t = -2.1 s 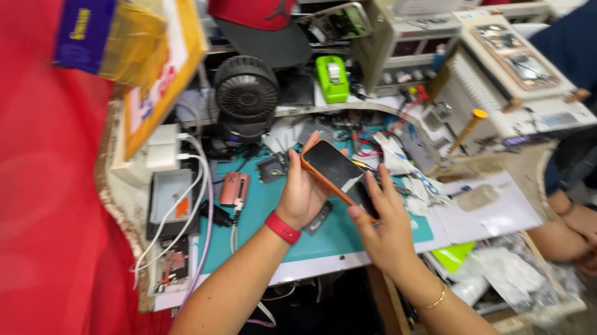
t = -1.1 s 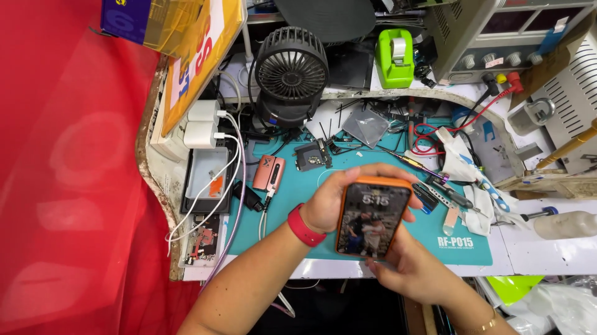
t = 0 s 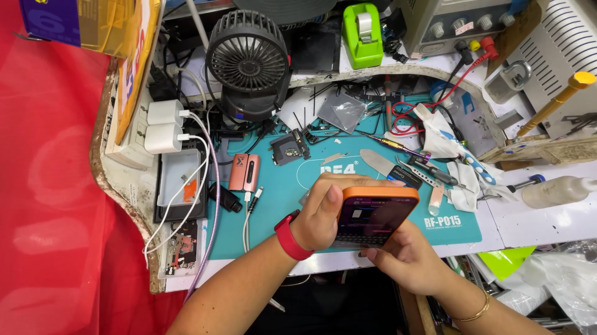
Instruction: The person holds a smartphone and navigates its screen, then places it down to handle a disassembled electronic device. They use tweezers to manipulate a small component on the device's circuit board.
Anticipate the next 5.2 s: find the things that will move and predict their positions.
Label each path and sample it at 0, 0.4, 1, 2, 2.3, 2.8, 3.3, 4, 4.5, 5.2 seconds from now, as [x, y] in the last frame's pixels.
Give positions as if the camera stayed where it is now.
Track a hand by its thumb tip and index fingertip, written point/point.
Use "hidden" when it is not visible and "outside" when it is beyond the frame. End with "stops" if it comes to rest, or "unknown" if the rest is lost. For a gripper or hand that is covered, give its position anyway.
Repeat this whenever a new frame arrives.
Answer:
smartphone in orange case: [371, 218] [370, 217] [371, 212] [378, 205] [398, 215] [411, 227] [411, 227] [410, 225] [413, 232] [410, 224]
left hand: [337, 187]/[397, 191] [356, 205]/[391, 186] [352, 193]/[388, 182] [357, 176]/[394, 176] [371, 195]/[404, 218] [379, 215]/[405, 235] [380, 215]/[409, 233] [382, 215]/[404, 235] [385, 227]/[414, 230] [373, 193]/[411, 193]
right hand: [366, 251]/[361, 233] [366, 251]/[362, 227] [365, 252]/[362, 225] [380, 237]/[368, 215] [408, 238]/[376, 224] [419, 244]/[376, 231] [419, 242]/[375, 229] [415, 242]/[377, 225] [415, 246]/[380, 228] [425, 236]/[379, 238]

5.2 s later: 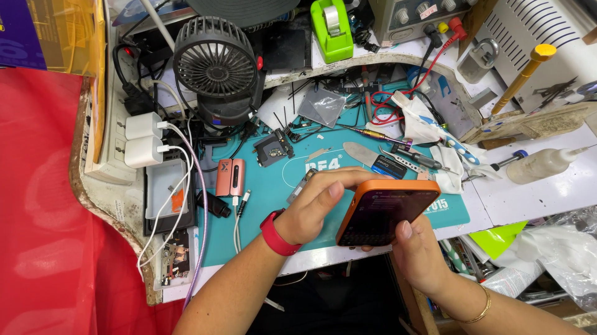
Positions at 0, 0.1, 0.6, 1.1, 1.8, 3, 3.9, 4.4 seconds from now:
smartphone in orange case: [386, 213] [385, 212] [381, 207] [375, 206] [370, 205] stops
left hand: [342, 186]/[386, 182] [342, 184]/[386, 178] [346, 181]/[371, 171] [339, 184]/[351, 172] [335, 180]/[349, 166] [336, 179]/[350, 166] [331, 173]/[347, 164] [331, 174]/[347, 164]
right hand: [401, 223]/[362, 229] [400, 221]/[363, 246] [402, 213]/[361, 237] [402, 208]/[357, 225] [378, 219]/[360, 209] [363, 229]/[360, 211] [373, 224]/[363, 201] [372, 226]/[363, 207]

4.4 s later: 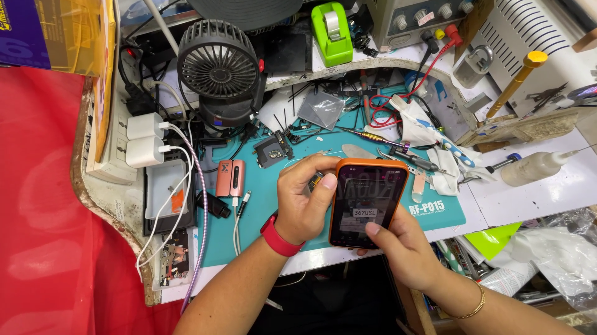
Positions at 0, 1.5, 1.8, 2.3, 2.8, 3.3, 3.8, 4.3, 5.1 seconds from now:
left hand: [330, 174]/[346, 165] [330, 182]/[346, 174] [329, 181]/[345, 175] [330, 182]/[344, 174] [332, 184]/[350, 171] [332, 183]/[351, 170] [331, 183]/[350, 169] [331, 182]/[352, 163] [340, 185]/[354, 160]
right hand: [370, 226]/[361, 208] [415, 211]/[356, 213] [407, 210]/[358, 202] [372, 224]/[362, 207] [393, 205]/[361, 218] [381, 214]/[363, 208] [371, 230]/[364, 211] [359, 237]/[364, 203] [370, 232]/[370, 202]

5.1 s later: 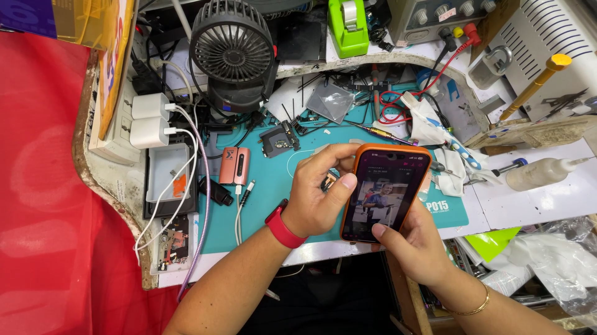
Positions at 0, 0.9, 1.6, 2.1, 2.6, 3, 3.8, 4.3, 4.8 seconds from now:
left hand: [352, 175]/[366, 152] [351, 176]/[366, 152] [351, 176]/[367, 153] [347, 174]/[361, 157] [364, 182]/[361, 159] [353, 177]/[360, 160] [359, 192]/[373, 160] [351, 176]/[365, 157] [352, 174]/[365, 156]
right hand: [374, 226]/[376, 197] [409, 207]/[374, 188] [402, 207]/[371, 191] [370, 231]/[367, 206] [372, 228]/[369, 203] [376, 218]/[368, 201] [374, 215]/[370, 208] [381, 213]/[370, 200] [391, 210]/[369, 203]

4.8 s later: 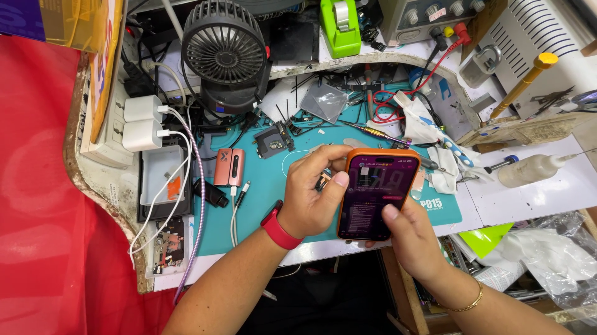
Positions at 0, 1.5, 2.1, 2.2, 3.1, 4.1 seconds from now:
smartphone in orange case: [376, 195] [365, 188] [383, 190] [380, 188] [372, 189] [365, 197]
left hand: [345, 173]/[358, 155] [325, 174]/[326, 143] [346, 162]/[363, 142] [344, 163]/[359, 144] [333, 163]/[348, 146] [329, 157]/[342, 157]
right hand: [385, 208]/[364, 202] [379, 215]/[367, 184] [378, 219]/[380, 188] [376, 216]/[379, 185] [385, 202]/[369, 177] [385, 206]/[361, 205]

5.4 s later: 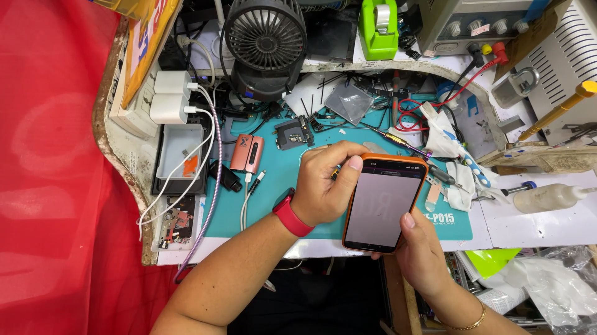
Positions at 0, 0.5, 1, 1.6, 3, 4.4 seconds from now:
smartphone in orange case: [383, 204] [385, 203] [385, 203] [385, 204] [389, 218] [376, 214]
left hand: [358, 158]/[371, 159] [359, 157]/[375, 155] [359, 158]/[375, 157] [359, 158]/[375, 158] [364, 187]/[379, 205] [352, 167]/[406, 200]
right hand: [403, 215]/[373, 215] [408, 214]/[377, 212] [407, 213]/[377, 211] [410, 213]/[376, 214] [423, 226]/[365, 240] [419, 220]/[380, 197]

